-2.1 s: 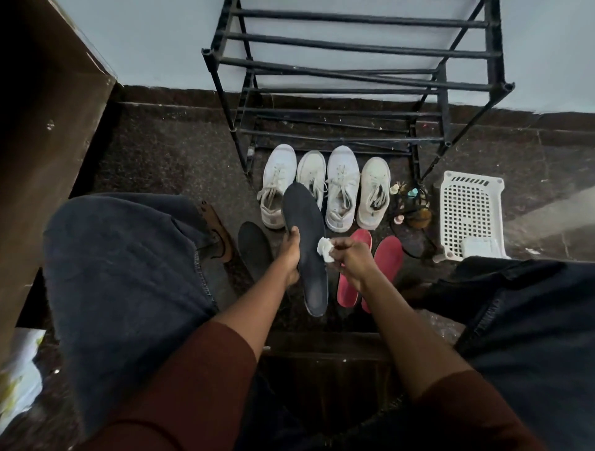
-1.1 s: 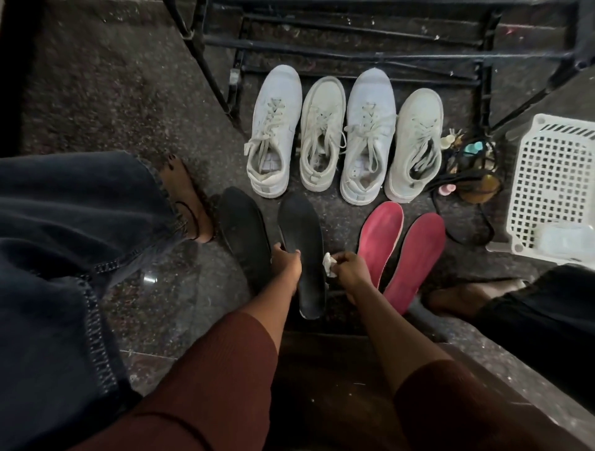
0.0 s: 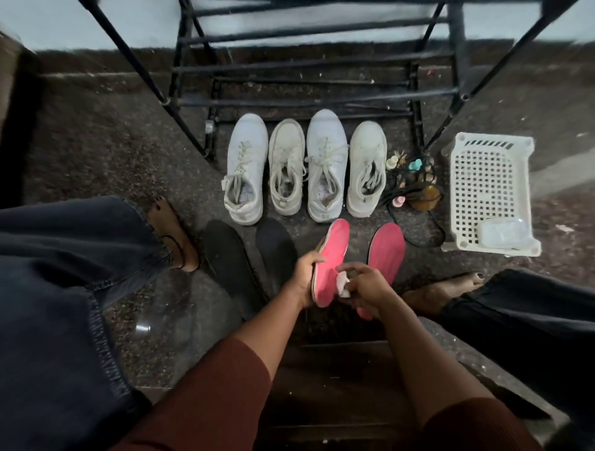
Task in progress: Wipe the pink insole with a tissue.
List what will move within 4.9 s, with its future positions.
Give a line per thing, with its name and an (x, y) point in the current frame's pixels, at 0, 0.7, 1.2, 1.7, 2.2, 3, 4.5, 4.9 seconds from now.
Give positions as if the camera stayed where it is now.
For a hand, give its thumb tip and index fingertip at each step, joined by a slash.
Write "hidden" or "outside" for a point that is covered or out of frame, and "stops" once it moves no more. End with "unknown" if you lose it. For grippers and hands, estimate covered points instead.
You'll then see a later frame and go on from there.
pink insole: (330, 262) (292, 198) (272, 187) (272, 177) (262, 164) (253, 130) (259, 134) (264, 123)
crumpled white tissue: (343, 284) (293, 204) (202, 283) (203, 262) (197, 225) (195, 233) (172, 233) (156, 213)
left hand: (326, 262)/(343, 261) (257, 210)/(296, 194) (225, 198)/(283, 194) (224, 196)/(282, 191) (218, 179)/(276, 177) (198, 138)/(270, 153) (188, 114)/(283, 135) (200, 114)/(290, 154)
right hand: (352, 291)/(336, 274) (285, 203)/(319, 217) (229, 308)/(201, 296) (218, 259)/(202, 246) (207, 227)/(197, 213) (214, 246)/(198, 231) (207, 248)/(181, 242) (192, 222)/(159, 209)

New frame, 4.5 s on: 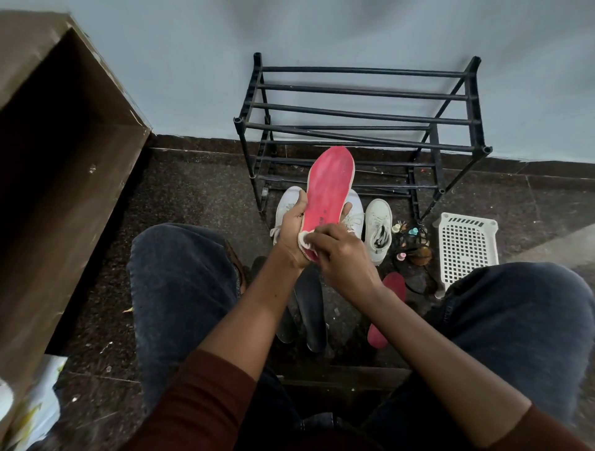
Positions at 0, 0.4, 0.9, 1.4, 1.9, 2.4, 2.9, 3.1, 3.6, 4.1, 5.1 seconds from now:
pink insole: (325, 203) (330, 198) (335, 198) (336, 198) (321, 188) (316, 184) (322, 191) (315, 197) (316, 197) (324, 205) (329, 209)
crumpled white tissue: (305, 239) (302, 230) (316, 212) (322, 219) (312, 247) (315, 226) (308, 226) (301, 255) (304, 241) (301, 237) (313, 221)
left hand: (305, 193)/(344, 205) (312, 194)/(349, 213) (317, 192)/(351, 207) (333, 212)/(350, 210) (312, 204)/(329, 195) (308, 205)/(326, 192) (312, 208)/(338, 198) (304, 214)/(327, 200) (304, 213)/(331, 205) (304, 214)/(325, 218) (311, 197)/(347, 210)
right hand: (318, 247)/(308, 243) (316, 234)/(303, 229) (325, 215)/(317, 209) (328, 221)/(322, 216) (324, 244)/(314, 240) (328, 229)/(318, 222) (321, 230)/(311, 223) (305, 257)/(300, 255) (315, 250)/(306, 244) (310, 246)/(300, 240) (318, 224)/(314, 220)

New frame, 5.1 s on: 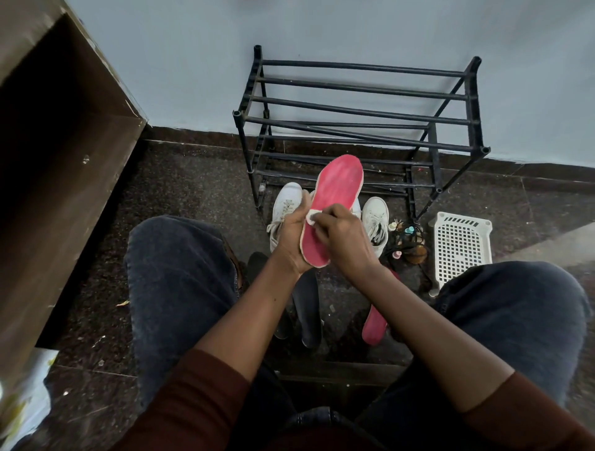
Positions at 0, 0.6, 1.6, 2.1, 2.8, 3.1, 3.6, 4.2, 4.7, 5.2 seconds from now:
pink insole: (328, 205) (328, 209) (329, 215) (330, 205) (329, 205) (328, 206) (320, 203) (305, 229) (313, 239) (317, 239)
crumpled white tissue: (312, 217) (309, 227) (318, 200) (315, 221) (319, 221) (335, 207) (331, 223) (324, 233) (343, 206) (311, 245)
left hand: (311, 193)/(346, 207) (297, 195)/(340, 212) (313, 199)/(342, 207) (308, 205)/(343, 214) (301, 201)/(328, 206) (303, 205)/(334, 207) (296, 199)/(328, 202) (303, 198)/(331, 204) (321, 226)/(337, 222) (308, 234)/(314, 229)
right hand: (318, 220)/(314, 216) (318, 231)/(309, 229) (324, 200)/(322, 196) (318, 220)/(316, 222) (324, 225)/(324, 223) (342, 208)/(341, 205) (328, 223)/(327, 221) (323, 232)/(321, 232) (356, 207)/(339, 193) (313, 246)/(311, 237)

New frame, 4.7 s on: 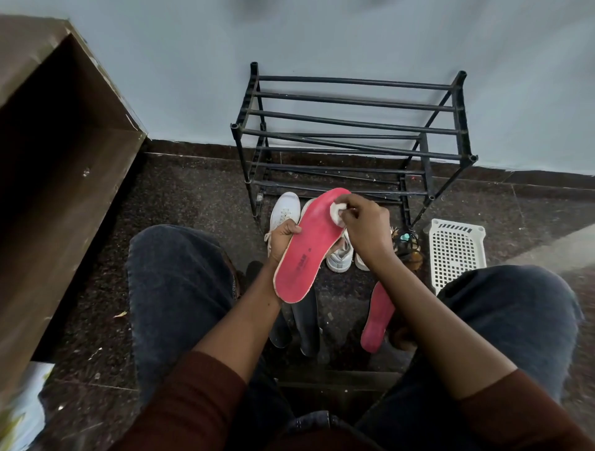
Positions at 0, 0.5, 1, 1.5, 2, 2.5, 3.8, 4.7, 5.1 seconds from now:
pink insole: (309, 245) (313, 245) (316, 250) (321, 252) (317, 249) (316, 255) (322, 260) (328, 266) (328, 261)
crumpled white tissue: (337, 213) (307, 251) (338, 221) (334, 229) (312, 250) (321, 233) (320, 236) (340, 221) (330, 235)
left hand: (316, 232)/(331, 228) (305, 240)/(310, 235) (303, 242)/(321, 237) (308, 245)/(309, 237) (305, 243)/(315, 237) (305, 245)/(324, 239) (313, 229)/(338, 233) (326, 234)/(349, 244) (324, 235)/(342, 243)
right hand: (350, 214)/(334, 200) (309, 252)/(307, 243) (344, 221)/(345, 225) (339, 225)/(341, 233) (312, 247)/(313, 251) (321, 235)/(323, 238) (323, 228)/(323, 229) (342, 218)/(346, 225) (330, 232)/(335, 243)

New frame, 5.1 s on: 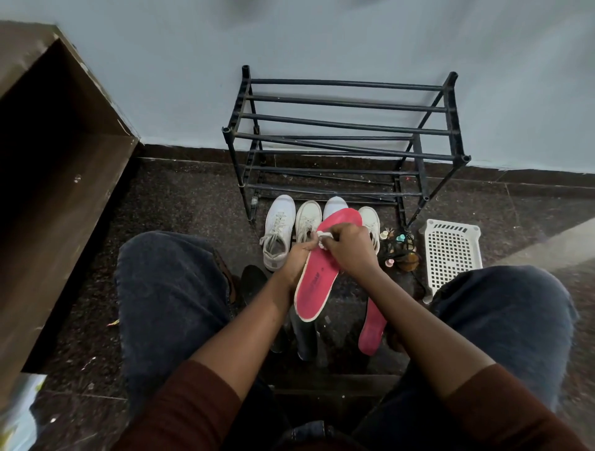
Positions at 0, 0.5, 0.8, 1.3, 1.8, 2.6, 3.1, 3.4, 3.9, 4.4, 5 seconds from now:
pink insole: (323, 265) (320, 269) (316, 265) (314, 264) (320, 268) (319, 262) (318, 260) (317, 259) (319, 261) (309, 245) (304, 270)
crumpled white tissue: (324, 238) (335, 222) (319, 245) (318, 233) (321, 225) (330, 221) (323, 243) (333, 224) (330, 229) (316, 248) (326, 227)
left hand: (318, 238)/(336, 246) (316, 238)/(337, 242) (309, 235)/(332, 245) (303, 235)/(329, 242) (317, 240)/(333, 246) (309, 236)/(327, 239) (304, 234)/(329, 241) (302, 234)/(323, 240) (305, 240)/(325, 245) (292, 220)/(314, 229) (304, 247)/(321, 240)
right hand: (324, 236)/(329, 247) (337, 218)/(340, 221) (319, 240)/(324, 246) (322, 230)/(324, 232) (325, 220)/(330, 227) (333, 219)/(338, 225) (327, 239)/(329, 243) (335, 221)/(337, 228) (333, 227)/(334, 234) (315, 251)/(314, 251) (330, 224)/(328, 221)

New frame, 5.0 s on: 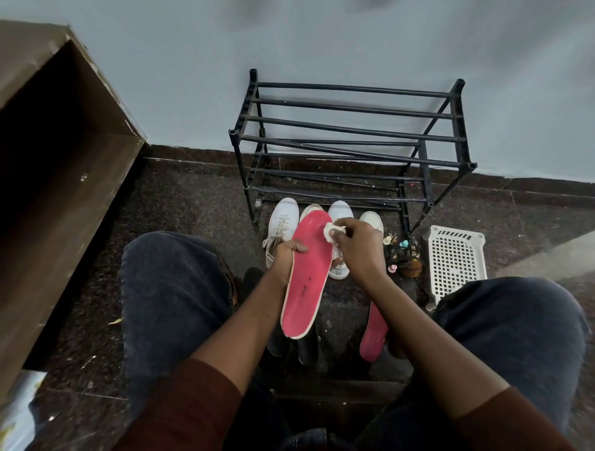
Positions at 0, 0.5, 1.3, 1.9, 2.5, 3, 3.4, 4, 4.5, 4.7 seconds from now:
pink insole: (308, 273) (315, 279) (313, 286) (317, 293) (316, 298) (318, 301) (315, 293) (315, 292) stops
crumpled white tissue: (331, 232) (332, 231) (340, 234) (337, 235) (338, 244) (344, 241) (328, 246) (328, 237) (321, 238) (332, 231)
left hand: (308, 251)/(325, 244) (316, 256)/(335, 251) (318, 261)/(337, 258) (325, 269)/(345, 263) (325, 277)/(344, 270) (333, 274)/(350, 273) (315, 242)/(343, 248) (310, 238)/(341, 243) (310, 235)/(338, 240) (312, 237)/(343, 240)
right hand: (335, 229)/(333, 226) (338, 229)/(337, 226) (346, 232)/(345, 236) (344, 231)/(342, 234) (344, 239)/(342, 239) (350, 246)/(344, 237) (336, 245)/(331, 242) (334, 233)/(333, 235) (326, 238)/(323, 236) (340, 229)/(336, 227)

